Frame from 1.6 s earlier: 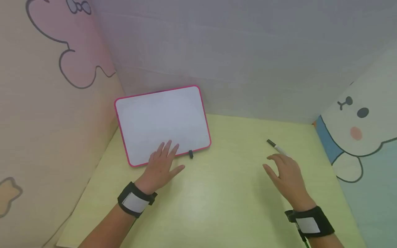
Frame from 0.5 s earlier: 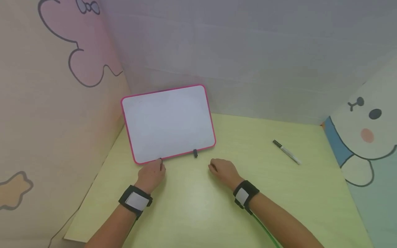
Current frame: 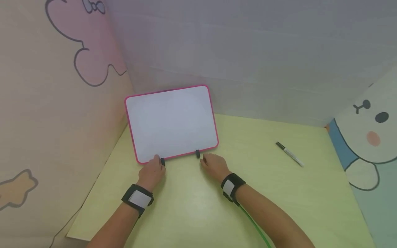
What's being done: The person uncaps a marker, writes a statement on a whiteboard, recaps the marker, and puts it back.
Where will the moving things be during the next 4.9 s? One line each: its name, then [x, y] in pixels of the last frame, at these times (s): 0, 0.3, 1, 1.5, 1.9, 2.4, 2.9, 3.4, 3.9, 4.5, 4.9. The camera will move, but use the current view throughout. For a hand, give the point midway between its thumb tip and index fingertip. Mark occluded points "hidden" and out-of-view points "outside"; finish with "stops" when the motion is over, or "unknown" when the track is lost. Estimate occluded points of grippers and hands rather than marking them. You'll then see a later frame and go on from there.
pink-framed whiteboard on stand: [172, 124] [172, 124] [172, 124] [173, 125] [180, 127] [195, 132] [210, 138] [223, 144] [228, 148] stops
left hand: [159, 166] [161, 162] [165, 163] [166, 166] [170, 170] [180, 175] [191, 181] [199, 186] [203, 191] stops
right hand: [203, 162] [200, 158] [199, 157] [201, 158] [205, 164] [217, 172] [228, 182] [237, 191] [242, 196] stops

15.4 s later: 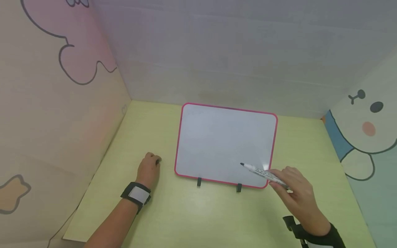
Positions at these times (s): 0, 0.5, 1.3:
left hand: [159, 162] [164, 150] unknown

